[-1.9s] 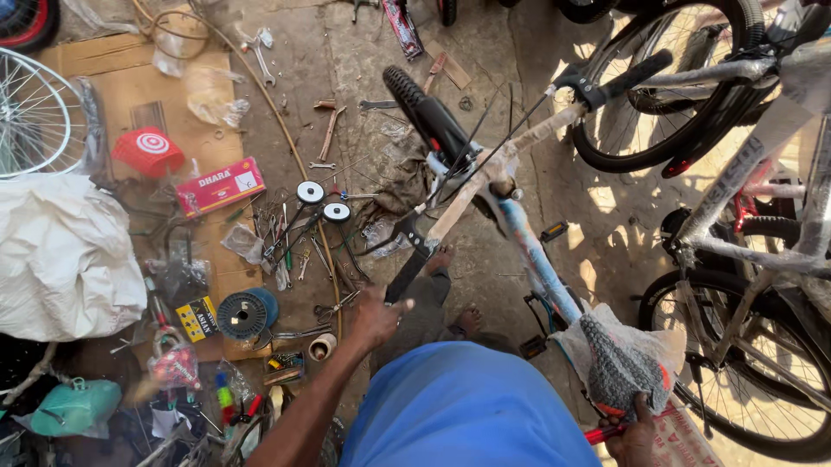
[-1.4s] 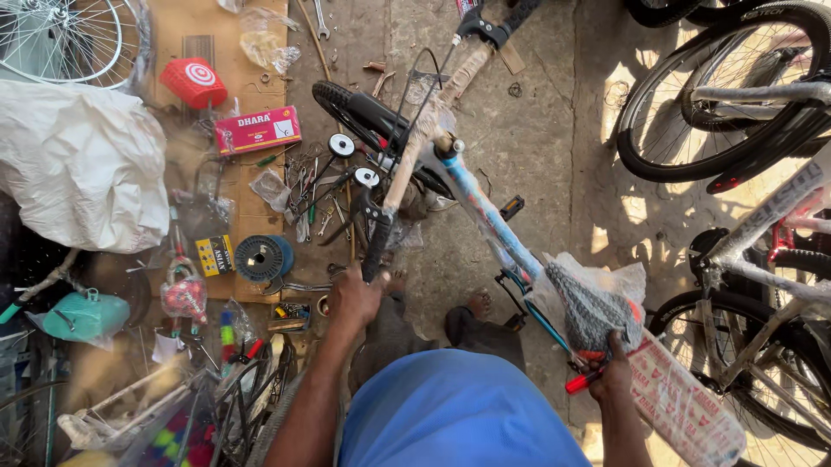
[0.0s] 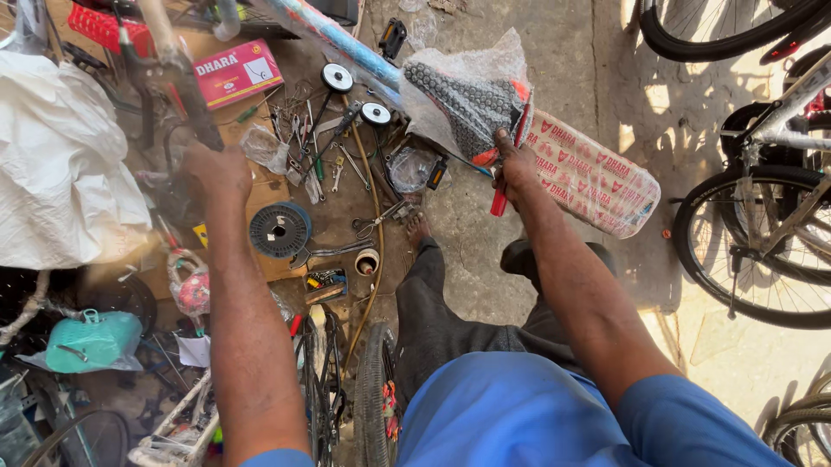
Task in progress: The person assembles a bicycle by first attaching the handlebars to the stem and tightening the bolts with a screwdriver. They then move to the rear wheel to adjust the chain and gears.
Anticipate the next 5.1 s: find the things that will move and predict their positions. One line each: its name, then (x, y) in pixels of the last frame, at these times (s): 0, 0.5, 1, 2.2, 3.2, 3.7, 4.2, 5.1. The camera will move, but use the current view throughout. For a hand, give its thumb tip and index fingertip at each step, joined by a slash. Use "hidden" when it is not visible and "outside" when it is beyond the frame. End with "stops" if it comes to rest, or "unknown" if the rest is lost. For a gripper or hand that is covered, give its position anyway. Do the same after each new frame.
light blue bicycle with wrapped saddle: (357, 62) (380, 64) (383, 74) (361, 160) (315, 141) stops
red-handled screwdriver: (500, 195) (602, 149) (625, 177) (550, 312) (615, 205) (601, 97) outside outside
black and silver bicycle bell: hidden hidden (536, 277) (510, 373) (505, 328) (502, 303) (429, 20) outside
left hand: (233, 144)/(217, 150) (262, 149)/(252, 153) (534, 249)/(535, 253) (505, 350)/(501, 341) (466, 412)/(468, 413) (471, 296)/(471, 290) outside outside
right hand: (500, 129)/(500, 146) (584, 158)/(597, 153) (612, 192)/(626, 194) (529, 325)/(535, 323) (592, 211)/(584, 215) (582, 108)/(573, 117) outside/(422, 7) outside

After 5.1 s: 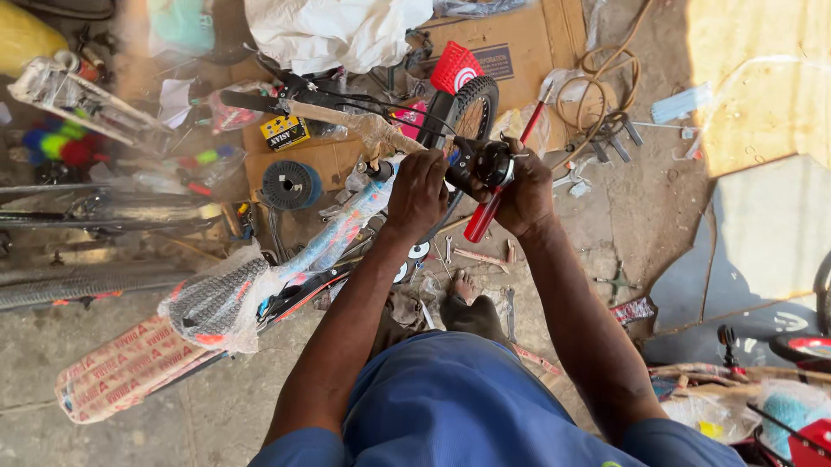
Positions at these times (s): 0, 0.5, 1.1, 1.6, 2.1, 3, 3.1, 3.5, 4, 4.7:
red-handled screwdriver: (506, 175) (502, 159) (500, 173) (504, 176) (498, 173) (499, 179) (500, 178) (497, 174) (495, 176) (477, 195)
black and silver bicycle bell: (495, 165) (483, 164) (484, 174) (485, 178) (481, 173) (482, 181) (484, 181) (481, 174) (477, 177) (450, 199)
left hand: (441, 183)/(446, 156) (437, 170)/(436, 159) (438, 171)/(436, 170) (411, 135)/(410, 139) (411, 177)/(405, 182) (384, 181)/(384, 188) (292, 175)/(292, 181) (404, 168)/(413, 170) (259, 110)/(277, 104) (461, 224)/(453, 175)
right hand: (520, 143)/(477, 146) (499, 136)/(467, 142) (502, 149)/(480, 160) (500, 151)/(477, 163) (499, 152)/(478, 159) (497, 156)/(472, 168) (498, 154)/(469, 162) (493, 145)/(470, 160) (491, 154)/(469, 165) (469, 171)/(447, 187)

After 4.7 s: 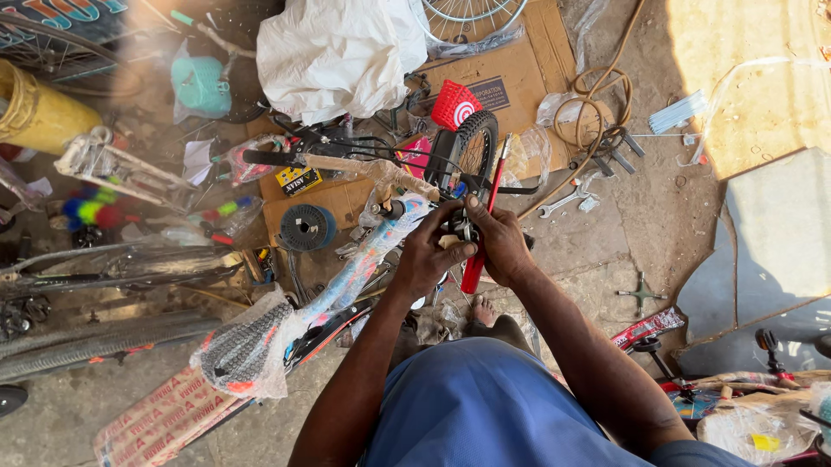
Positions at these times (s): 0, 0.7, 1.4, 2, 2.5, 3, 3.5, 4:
light blue bicycle with wrapped saddle: (357, 270) (357, 270) (393, 268) (362, 262) (353, 276) stops
red-handled screwdriver: (486, 221) (485, 292) (513, 249) (451, 248) (431, 245) (432, 246) (434, 242) (437, 238)
black and silver bicycle bell: (461, 227) (398, 223) (443, 188) (445, 196) (443, 202) (446, 200) (438, 211) (441, 201)
left hand: (473, 249)/(461, 205) (388, 195)/(408, 204) (462, 190)/(445, 177) (467, 202)/(447, 183) (465, 187)/(453, 190) (471, 172)/(437, 191) (441, 188)/(454, 198) (468, 188)/(450, 195)
right hand: (476, 199)/(457, 216) (473, 302)/(477, 307) (498, 241)/(489, 238) (464, 208)/(453, 208) (450, 221)/(443, 219) (443, 217)/(442, 214) (438, 220)/(439, 215) (439, 213)/(433, 215)

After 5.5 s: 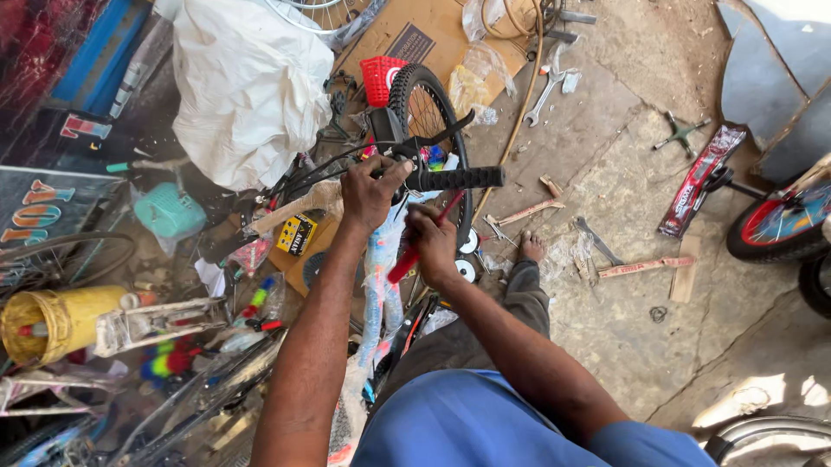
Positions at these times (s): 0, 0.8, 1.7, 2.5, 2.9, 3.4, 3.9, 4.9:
red-handled screwdriver: (428, 236) (421, 223) (412, 228) (424, 200) (430, 198) (436, 193) (434, 168) (428, 154)
black and silver bicycle bell: (393, 185) (394, 185) (393, 185) (392, 196) (393, 197) (399, 197) (409, 200) (390, 206)
left hand: (406, 161)/(396, 171) (405, 161)/(398, 169) (380, 152)/(390, 154) (404, 203)/(377, 181) (408, 205)/(376, 178) (415, 206)/(373, 178) (395, 185)/(394, 192) (395, 181)/(395, 194)
right hand: (414, 215)/(409, 209) (416, 197)/(419, 195) (407, 199)/(404, 198) (413, 178)/(405, 177) (415, 185)/(405, 187) (417, 170)/(411, 185) (410, 164)/(402, 178) (412, 157)/(403, 168)

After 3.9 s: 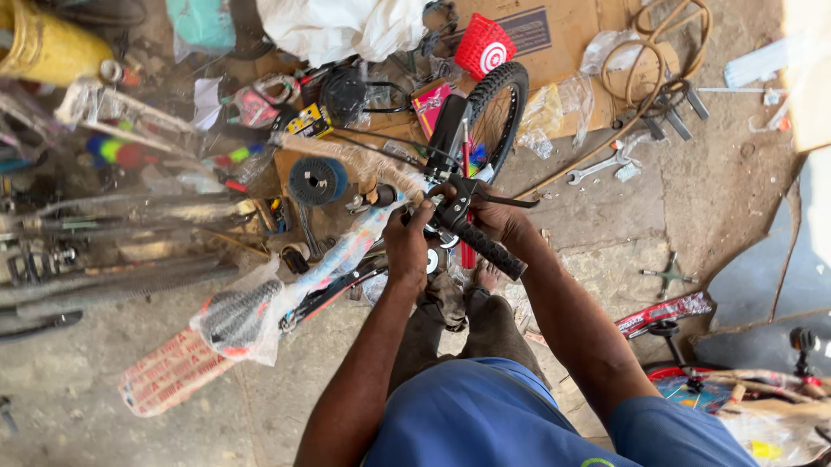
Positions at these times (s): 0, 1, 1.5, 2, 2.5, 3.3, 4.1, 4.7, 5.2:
red-handled screwdriver: (467, 208) (472, 193) (469, 195) (465, 196) (468, 202) (563, 240) (437, 178) (440, 169) (461, 160)
black and silver bicycle bell: (428, 221) (410, 213) (409, 213) (408, 212) (410, 215) (429, 214) hidden hidden hidden
left hand: (427, 204)/(422, 201) (428, 200)/(420, 203) (426, 200)/(421, 202) (426, 198)/(419, 203) (426, 198)/(418, 207) (435, 203)/(432, 195) (433, 202)/(423, 192) (437, 195)/(433, 183) (452, 185)/(451, 180)
right hand: (451, 191)/(436, 193) (457, 187)/(443, 187) (455, 184)/(446, 182) (455, 184)/(446, 181) (453, 186)/(447, 186) (555, 210)/(547, 204) (442, 193)/(450, 186) (451, 191)/(463, 179) (471, 185)/(475, 176)

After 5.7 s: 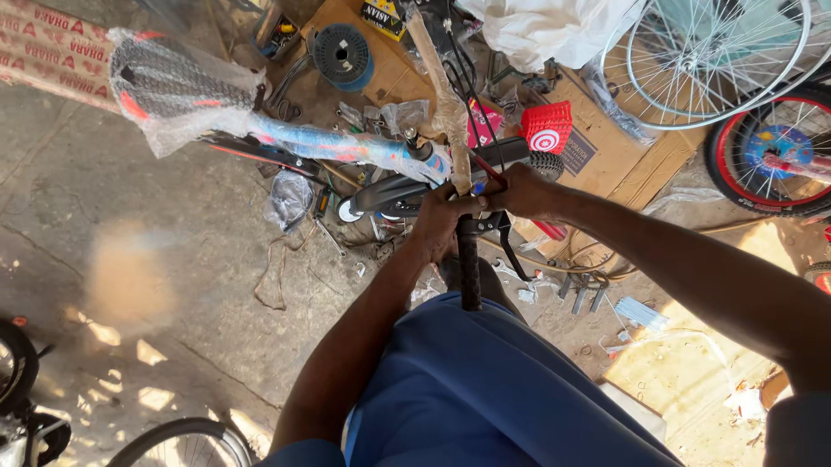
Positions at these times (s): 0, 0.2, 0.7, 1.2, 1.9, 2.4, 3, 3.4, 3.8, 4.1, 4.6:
red-handled screwdriver: (513, 192) (510, 190) (526, 182) (585, 191) (567, 172) (528, 179) (523, 171) (524, 172) (522, 168) (520, 163) (536, 172)
left hand: (481, 204)/(479, 197) (477, 201)/(480, 192) (481, 198)/(482, 188) (484, 199)/(480, 184) (489, 189)/(484, 181) (475, 168)/(487, 172) (475, 158)/(488, 164) (474, 155)/(488, 167) (473, 156)/(489, 162) (474, 156)/(488, 165) (475, 166)/(489, 172)
right hand: (484, 208)/(493, 211) (484, 207)/(484, 202) (486, 205)/(483, 196) (565, 186)/(561, 189) (538, 171)/(530, 165) (508, 184)/(497, 180) (500, 184)/(496, 183) (499, 186)/(496, 181) (496, 183)/(507, 181) (496, 181)/(503, 176) (497, 185)/(499, 174)

